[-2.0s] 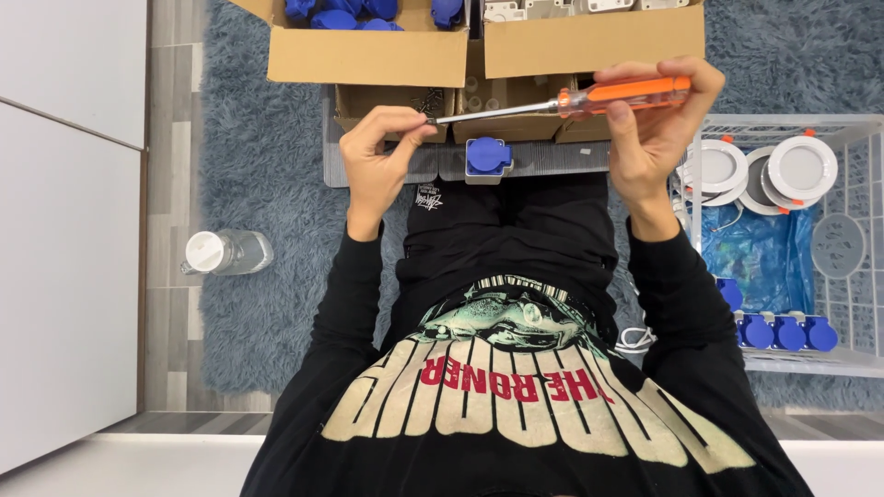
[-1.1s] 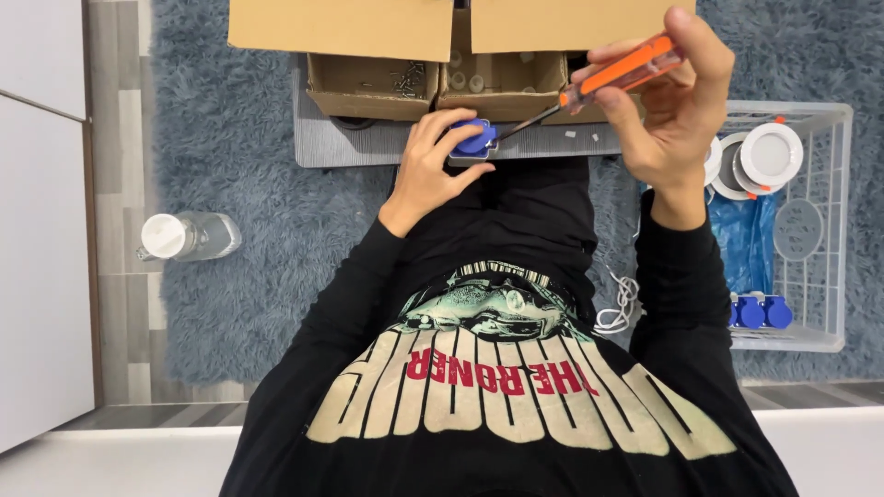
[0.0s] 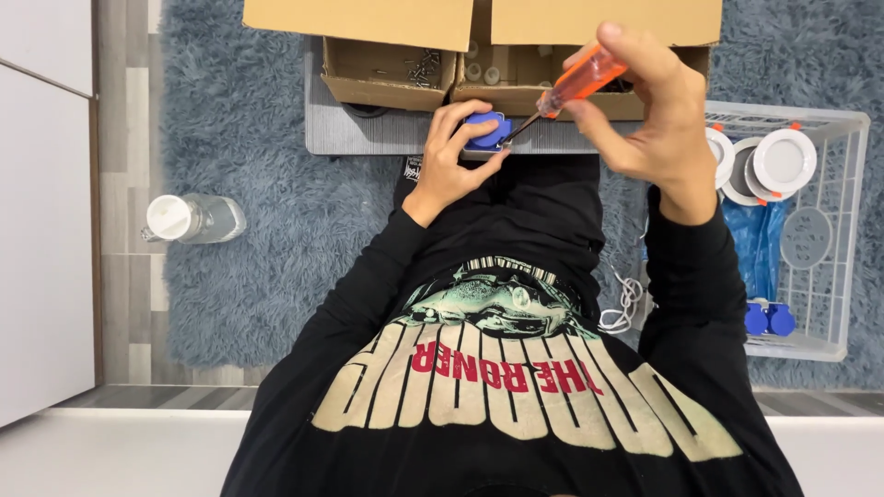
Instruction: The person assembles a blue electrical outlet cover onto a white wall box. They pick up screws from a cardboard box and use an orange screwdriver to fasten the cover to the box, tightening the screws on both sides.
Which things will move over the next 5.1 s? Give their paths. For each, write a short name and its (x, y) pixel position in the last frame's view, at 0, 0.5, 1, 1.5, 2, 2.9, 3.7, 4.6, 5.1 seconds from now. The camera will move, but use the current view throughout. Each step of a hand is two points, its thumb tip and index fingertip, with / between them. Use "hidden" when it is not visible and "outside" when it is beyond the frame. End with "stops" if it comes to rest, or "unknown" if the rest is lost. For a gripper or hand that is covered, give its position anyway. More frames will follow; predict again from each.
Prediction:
orange-handled screwdriver: (566, 91) (561, 88) (568, 85) (567, 85) (565, 82) (558, 81) (549, 89) (544, 93) (550, 87)
right hand: (563, 105)/(603, 28) (552, 110)/(570, 20) (521, 84)/(571, 17) (570, 113)/(562, 16) (500, 88)/(567, 13) (499, 86)/(553, 13) (489, 97)/(542, 30) (547, 115)/(529, 45) (509, 97)/(555, 22)

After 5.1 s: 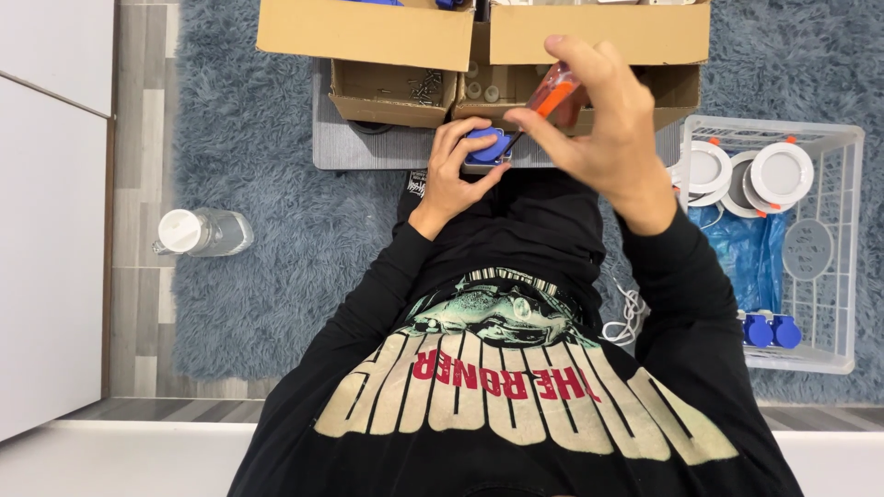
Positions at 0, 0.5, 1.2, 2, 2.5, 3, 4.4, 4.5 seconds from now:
orange-handled screwdriver: (547, 102) (538, 63) (490, 86) (566, 84) (569, 82) (579, 88) (598, 123) (601, 124)
small metal screw: hidden hidden hidden (416, 95) (410, 92) (411, 96) (436, 127) (433, 130)
left hand: (505, 165)/(495, 139) (506, 164)/(495, 139) (507, 170)/(493, 138) (423, 100)/(422, 83) (409, 97)/(414, 73) (410, 100)/(415, 87) (435, 138)/(439, 112) (434, 142)/(434, 121)
right hand: (508, 112)/(550, 42) (547, 65)/(601, 27) (488, 91)/(514, 54) (589, 82)/(637, 60) (594, 80)/(642, 56) (607, 83)/(656, 61) (628, 121)/(685, 104) (635, 122)/(690, 103)

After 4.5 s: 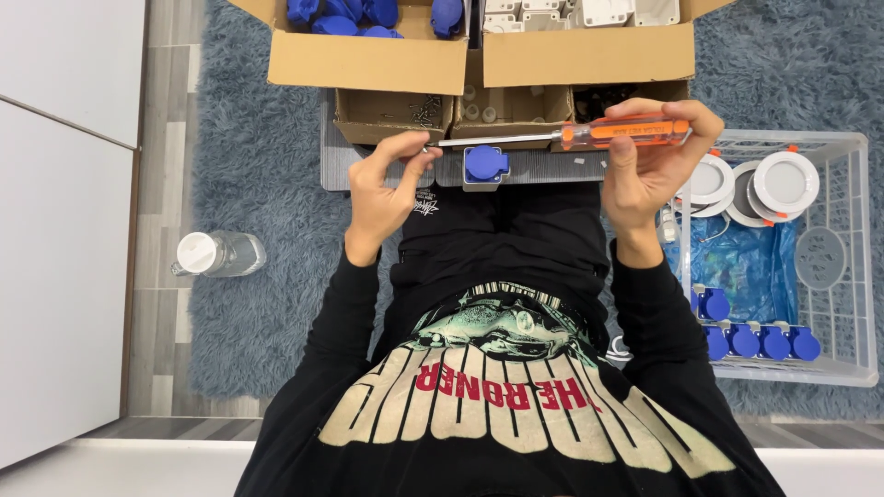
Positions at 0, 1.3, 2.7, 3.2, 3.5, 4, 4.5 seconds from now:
orange-handled screwdriver: (586, 135) (507, 178) (422, 126) (443, 123) (453, 118) (458, 116) (468, 119)
small metal screw: (428, 146) hidden (473, 170) (467, 179) stops
left hand: (430, 158)/(429, 138) (505, 197)/(507, 154) (445, 134)/(391, 94) (455, 118)/(431, 85) (476, 124)/(466, 80) (486, 125)/(475, 79) (480, 122)/(474, 74)
right hand: (618, 132)/(669, 113) (492, 194)/(519, 131) (636, 392)/(678, 364) (482, 193)/(498, 162) (470, 190)/(490, 161) stops

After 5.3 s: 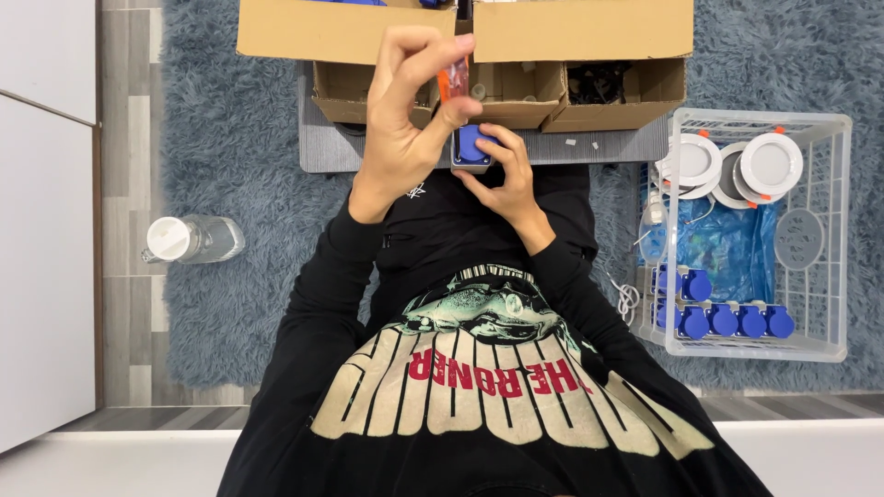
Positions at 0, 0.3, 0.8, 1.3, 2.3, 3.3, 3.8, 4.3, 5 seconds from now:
orange-handled screwdriver: (454, 88) (457, 100) (457, 97) (460, 98) (462, 96) (470, 111) (469, 112) (469, 116) (307, 71)
left hand: (484, 104)/(472, 46) (457, 93)/(474, 48) (480, 107)/(474, 50) (471, 97)/(472, 49) (483, 112)/(484, 62) (474, 107)/(487, 65) (495, 134)/(485, 65) (478, 141)/(477, 69) (335, 68)/(249, 54)

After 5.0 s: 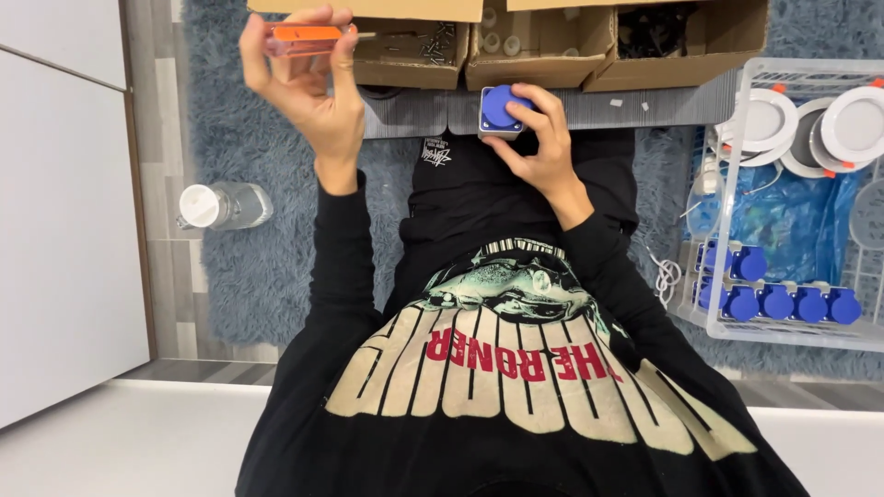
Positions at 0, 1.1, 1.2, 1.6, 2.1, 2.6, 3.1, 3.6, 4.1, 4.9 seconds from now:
orange-handled screwdriver: (320, 36) (314, 143) (341, 157) (381, 169) (383, 166) (380, 148) (335, 103) (368, 50) (391, 38) (451, 24)
small metal screw: hidden (470, 101) (499, 140) (517, 166) (517, 171) (499, 174) (457, 131) (464, 110) (470, 108) (477, 101)
left hand: (353, 32)/(257, 20) (330, 132)/(198, 148) (355, 158)/(221, 151) (399, 171)/(265, 134) (398, 170)/(267, 132) (399, 156)/(270, 114) (363, 100)/(219, 67) (404, 56)/outside (422, 44)/outside (479, 34)/outside
right hand: (485, 134)/(509, 103) (498, 150)/(518, 113) (512, 156)/(522, 118) (518, 173)/(514, 151) (519, 172)/(515, 156) (503, 176)/(503, 162) (476, 142)/(478, 124) (480, 135)/(485, 136) (488, 136)/(497, 143) (488, 136)/(498, 143)

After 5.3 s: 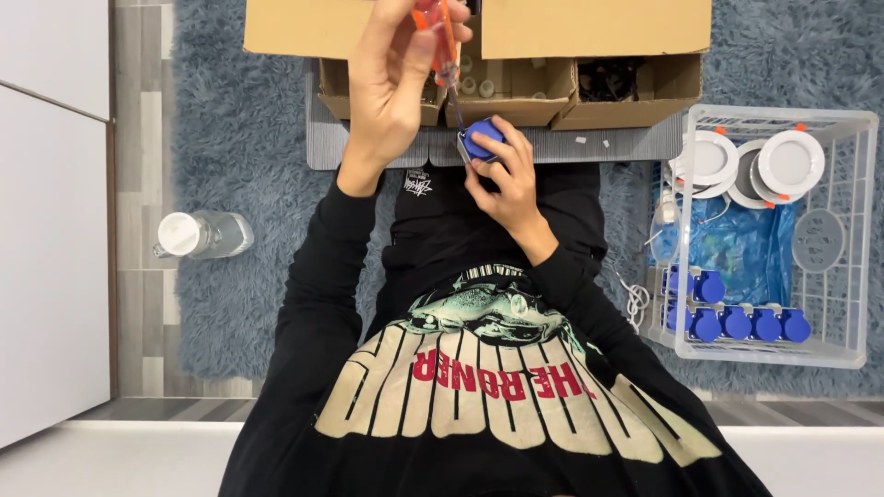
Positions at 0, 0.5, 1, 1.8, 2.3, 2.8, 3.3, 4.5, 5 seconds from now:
orange-handled screwdriver: (445, 58) (448, 57) (454, 64) (460, 65) stops
left hand: (435, 35)/outside (433, 28)/outside (447, 34)/outside (450, 38)/outside (454, 41)/outside (474, 49)/outside (456, 40)/outside (448, 41)/outside (469, 52)/outside

